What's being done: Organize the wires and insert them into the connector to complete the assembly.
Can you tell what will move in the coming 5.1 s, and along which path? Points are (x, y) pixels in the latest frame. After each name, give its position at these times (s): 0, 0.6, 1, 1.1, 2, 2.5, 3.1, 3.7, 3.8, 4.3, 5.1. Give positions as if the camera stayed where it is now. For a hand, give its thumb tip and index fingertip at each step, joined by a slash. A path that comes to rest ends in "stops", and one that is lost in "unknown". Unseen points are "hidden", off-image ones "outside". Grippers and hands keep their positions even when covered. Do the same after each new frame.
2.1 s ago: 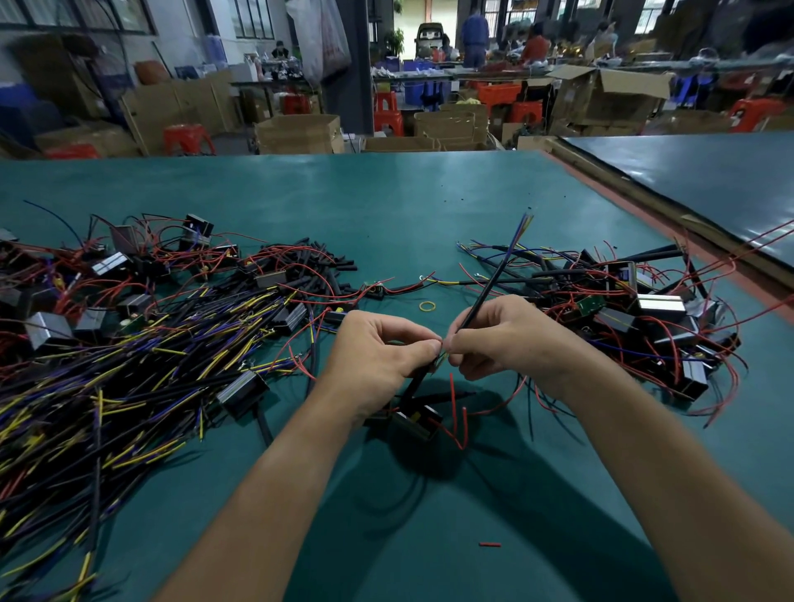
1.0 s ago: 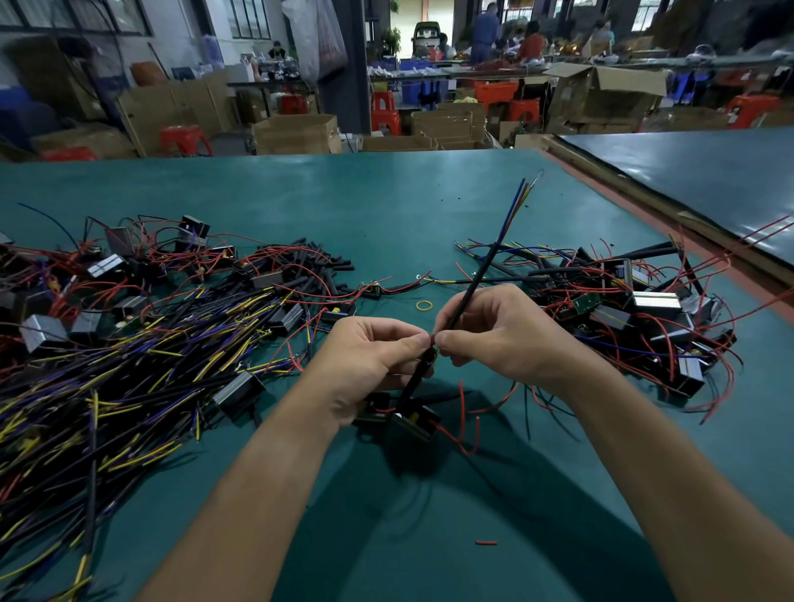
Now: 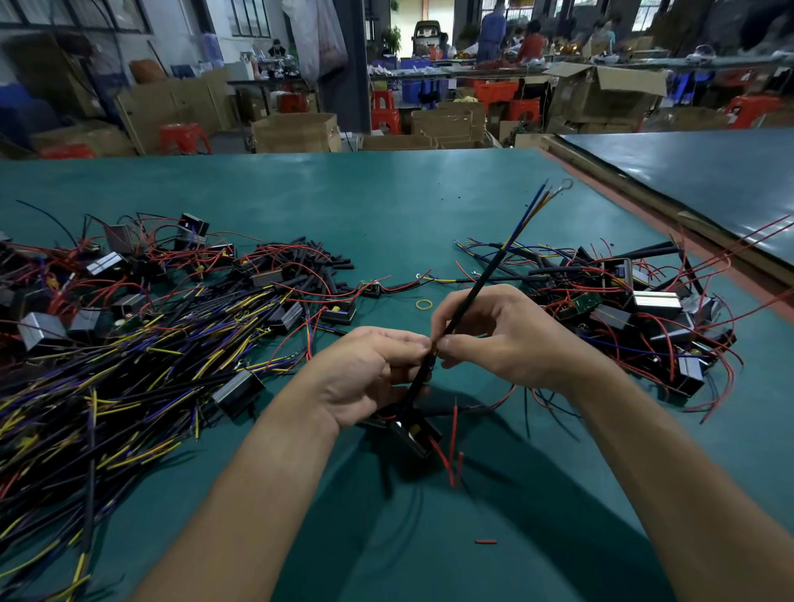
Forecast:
left hand: (431, 354)/(444, 351) (436, 345)/(436, 350) (428, 354)/(438, 354) (424, 351)/(434, 356) (447, 348)/(450, 356) (435, 355)/(438, 358) (441, 354)/(444, 360) (433, 345)/(436, 354) (434, 344)/(437, 353) (435, 345)/(436, 352) (433, 332)/(436, 331)
right hand: (440, 338)/(436, 339) (441, 339)/(439, 341) (437, 334)/(435, 342) (437, 331)/(435, 341) (443, 342)/(443, 339) (437, 345)/(435, 321) (440, 339)/(429, 341) (440, 357)/(443, 348) (439, 354)/(444, 351) (437, 355)/(430, 340) (437, 350)/(433, 350)

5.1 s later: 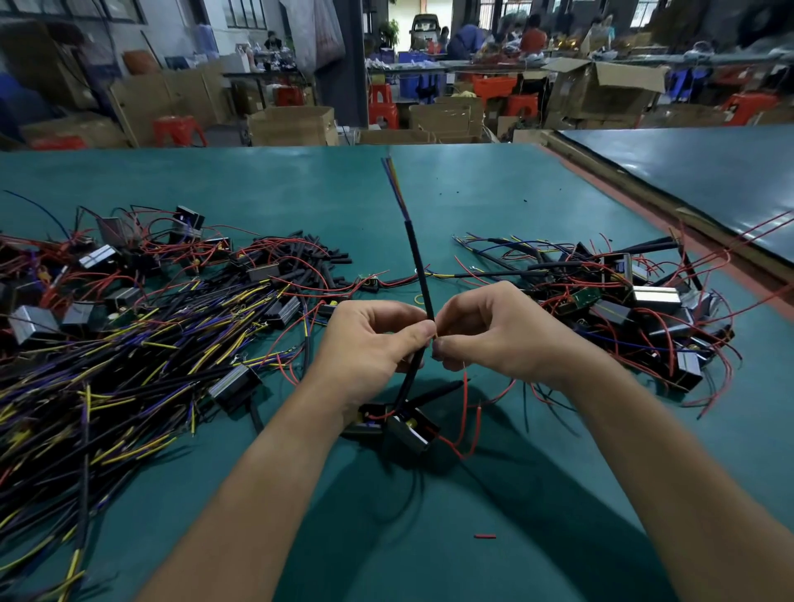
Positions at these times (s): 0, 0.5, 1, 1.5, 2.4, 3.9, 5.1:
left hand: (432, 326)/(435, 325) (435, 325)/(437, 323) (432, 325)/(434, 325) (433, 321)/(442, 336) (428, 316)/(432, 329) (418, 300)/(428, 320) (421, 310)/(427, 322)
right hand: (436, 344)/(432, 344) (437, 344)/(432, 354) (438, 332)/(439, 350) (435, 335)/(436, 356) (436, 353)/(435, 344) (425, 315)/(432, 319) (424, 334)/(432, 316)

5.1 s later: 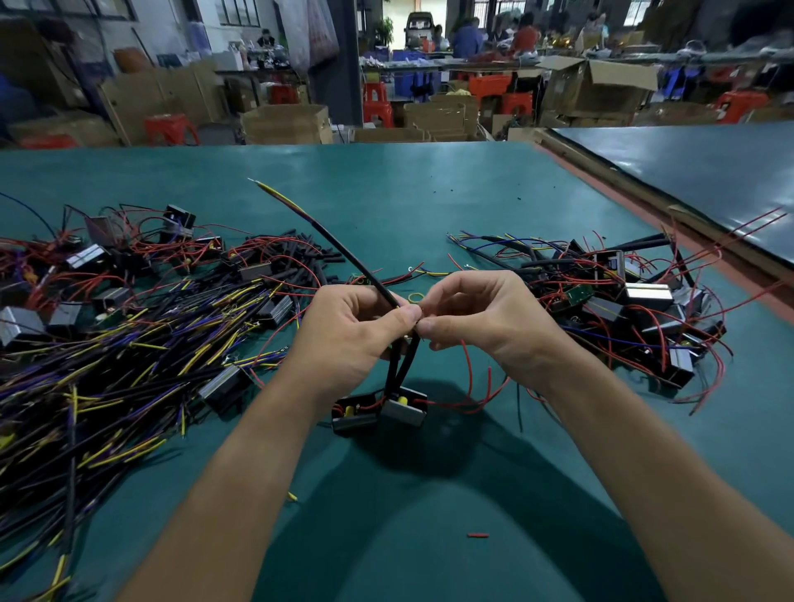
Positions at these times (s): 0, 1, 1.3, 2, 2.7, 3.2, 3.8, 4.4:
black sleeved wire harness with two driver modules and red leads: (404, 350) (409, 348) (409, 348) (410, 348) (412, 356) (414, 359) (420, 363) (397, 349)
left hand: (413, 309)/(419, 321) (414, 313)/(417, 322) (409, 313)/(412, 320) (407, 316)/(415, 324) (414, 311)/(417, 328) (423, 319)/(427, 320) (433, 324)/(430, 328) (391, 306)/(399, 309)
right hand: (416, 333)/(424, 315) (422, 312)/(431, 312) (423, 315)/(410, 316) (416, 317)/(414, 318) (424, 321)/(424, 335) (428, 343)/(430, 347) (433, 341)/(434, 352) (414, 353)/(408, 355)

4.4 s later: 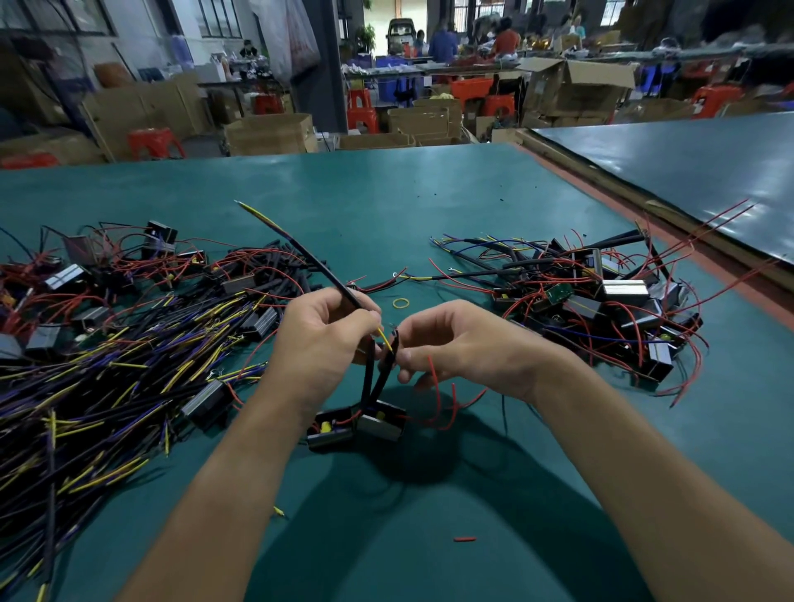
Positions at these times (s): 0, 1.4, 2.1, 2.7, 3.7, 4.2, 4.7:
black sleeved wire harness with two driver modules and red leads: (378, 356) (386, 358) (390, 359) (394, 362) (398, 362) stops
left hand: (372, 314)/(378, 316) (380, 323)/(372, 311) (381, 324)/(373, 314) (384, 329)/(376, 319) (391, 326)/(380, 319) (387, 330)/(377, 316) (391, 334)/(384, 330)
right hand: (396, 359)/(389, 362) (399, 330)/(402, 349) (392, 344)/(398, 349) (400, 347)/(403, 359) (403, 337)/(408, 363) (403, 341)/(407, 351) (401, 350)/(407, 357)

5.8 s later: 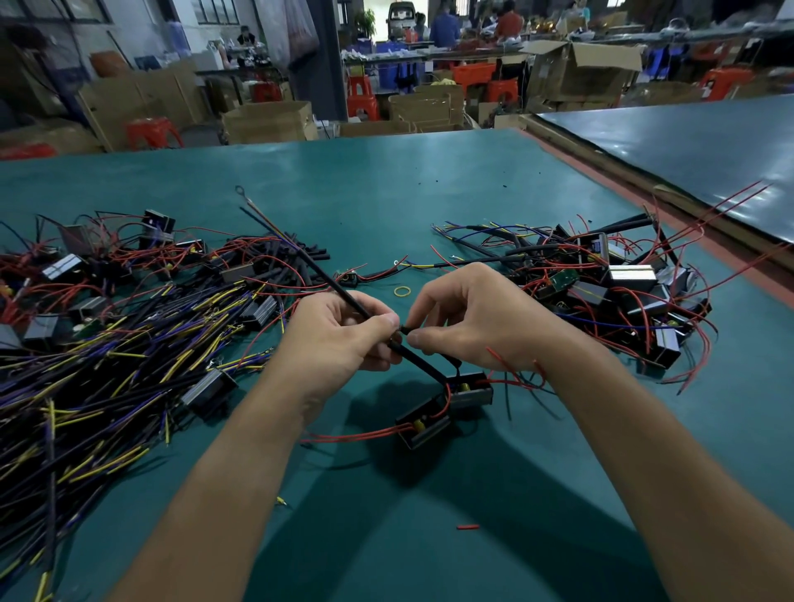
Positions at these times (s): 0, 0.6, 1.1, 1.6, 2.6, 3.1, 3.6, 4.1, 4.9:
black sleeved wire harness with two driver modules and red leads: (404, 353) (410, 355) (408, 354) (415, 356) (420, 355) (420, 355) (422, 357) (418, 356) (417, 360)
left hand: (393, 321)/(394, 324) (395, 327)/(383, 317) (393, 322)/(384, 313) (396, 332)/(394, 309) (412, 344)/(403, 326) (404, 333)/(390, 311) (406, 334)/(388, 312) (402, 334)/(387, 314) (401, 327)/(387, 309)
right hand: (403, 336)/(408, 336) (414, 340)/(416, 345) (405, 338)/(408, 340) (415, 343)/(415, 348) (419, 336)/(414, 328) (422, 342)/(415, 341) (413, 342)/(420, 335) (413, 346)/(418, 332) (421, 343)/(418, 337)

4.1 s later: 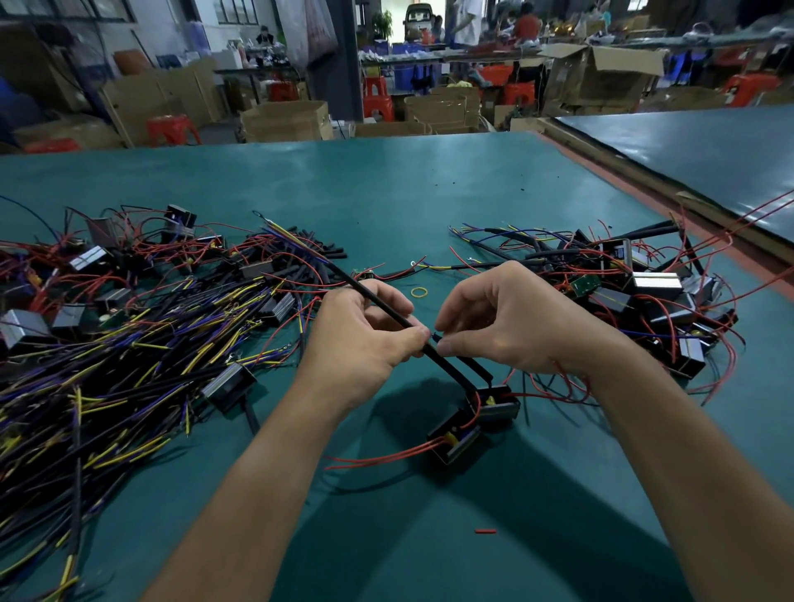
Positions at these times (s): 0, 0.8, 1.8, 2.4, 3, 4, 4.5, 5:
black sleeved wire harness with two driver modules and red leads: (438, 357) (437, 361) (440, 373) (443, 360) stops
left hand: (423, 335)/(409, 314) (422, 328)/(409, 309) (428, 344)/(420, 322) (431, 335)/(432, 347) (431, 339)/(437, 357) (425, 326)/(424, 338) (430, 327)/(430, 338) (427, 332)/(432, 351)
right hand: (433, 347)/(439, 333) (441, 344)/(439, 338) (438, 348)/(449, 360) (454, 357)/(451, 343) (452, 355)/(448, 353) (445, 349)/(449, 349) (444, 351)/(451, 344) (446, 349)/(453, 344)

